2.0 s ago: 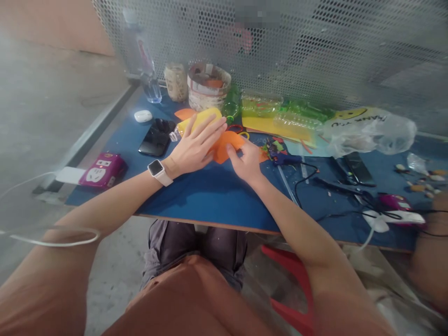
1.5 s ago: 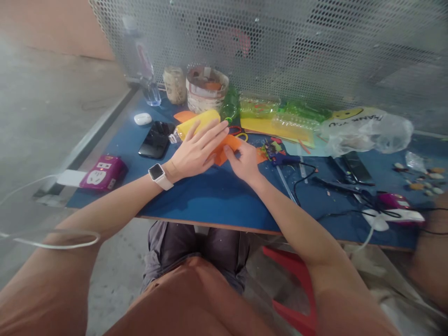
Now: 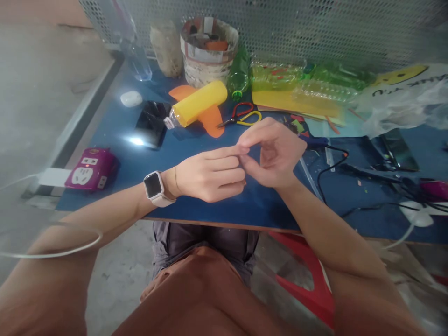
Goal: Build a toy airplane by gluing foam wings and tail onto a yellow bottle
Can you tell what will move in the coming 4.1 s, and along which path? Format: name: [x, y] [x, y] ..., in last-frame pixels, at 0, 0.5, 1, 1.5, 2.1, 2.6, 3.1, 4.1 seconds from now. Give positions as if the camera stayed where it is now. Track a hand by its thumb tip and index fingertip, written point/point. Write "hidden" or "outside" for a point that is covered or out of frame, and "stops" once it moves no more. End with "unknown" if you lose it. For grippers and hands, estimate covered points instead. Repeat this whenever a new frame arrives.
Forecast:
orange rectangular foam piece: hidden [241, 178] hidden hidden [238, 179] [235, 178] [236, 179] [222, 187]
right hand: [238, 154]/[241, 150] [232, 143]/[234, 147] [228, 152]/[236, 150] [229, 157]/[237, 155] [236, 147]/[232, 146] [233, 149]/[227, 147] [235, 151]/[230, 149] [228, 149]/[227, 149]

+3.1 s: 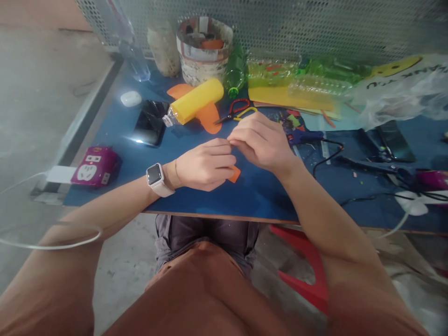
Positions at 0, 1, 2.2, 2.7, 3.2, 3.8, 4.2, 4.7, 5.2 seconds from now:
orange rectangular foam piece: [233, 173] [219, 179] [226, 181] [226, 181] [225, 181] [224, 182] [218, 187] stops
left hand: [228, 171]/[220, 177] [221, 155]/[208, 170] [223, 164]/[213, 176] [221, 162]/[212, 175] [223, 163]/[214, 176] [221, 165]/[214, 177] [221, 163]/[210, 171] stops
right hand: [230, 145]/[226, 143] [225, 144]/[224, 144] [228, 144]/[227, 147] [232, 141]/[232, 150] [227, 144]/[227, 150] [233, 145]/[233, 154] [230, 154]/[230, 156] [225, 159]/[232, 158] [229, 158]/[234, 157]

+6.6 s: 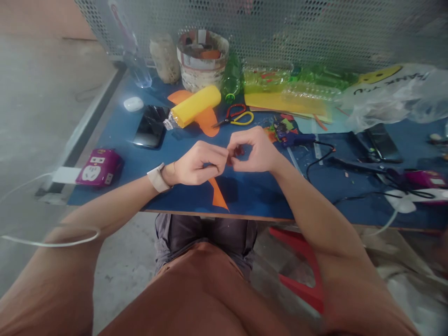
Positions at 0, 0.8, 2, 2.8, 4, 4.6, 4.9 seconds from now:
orange rectangular foam piece: [216, 190] [218, 192] [218, 193] [216, 192] [221, 158] [218, 153] [219, 154]
left hand: [216, 168]/[209, 180] [217, 171]/[210, 181] [216, 171]/[211, 183] [219, 173]/[210, 181] [219, 141]/[217, 132] [213, 129]/[203, 142] [215, 135]/[212, 144]
right hand: [226, 163]/[232, 161] [227, 167]/[231, 165] [230, 166]/[233, 164] [220, 159]/[234, 155] [214, 138]/[226, 140] stops

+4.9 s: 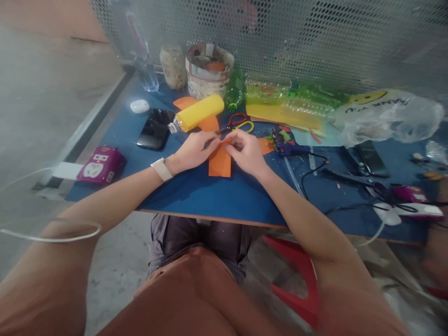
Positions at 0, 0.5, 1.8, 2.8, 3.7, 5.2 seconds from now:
left hand: [217, 141]/[213, 149] [220, 147]/[218, 150] [218, 150]/[216, 154] [218, 147]/[213, 153] stops
right hand: [218, 145]/[225, 144] [217, 146]/[225, 145] [229, 132]/[235, 140] [219, 140]/[226, 143] [218, 142]/[222, 145] [217, 146]/[219, 148]

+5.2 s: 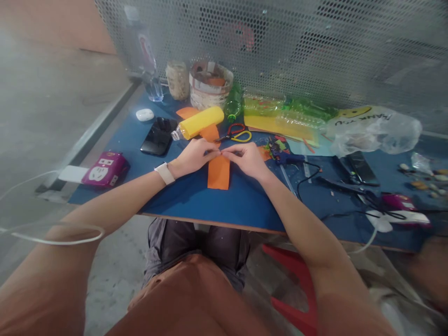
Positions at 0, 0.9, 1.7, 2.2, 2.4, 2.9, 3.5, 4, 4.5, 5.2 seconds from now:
left hand: [218, 153]/[214, 160] [218, 155]/[219, 157] [218, 154]/[216, 157] [219, 153]/[215, 157] [219, 152]/[214, 158] [219, 152]/[215, 157] [219, 152]/[216, 157] [218, 153]/[218, 155] [215, 151]/[220, 153] [218, 152]/[217, 157]

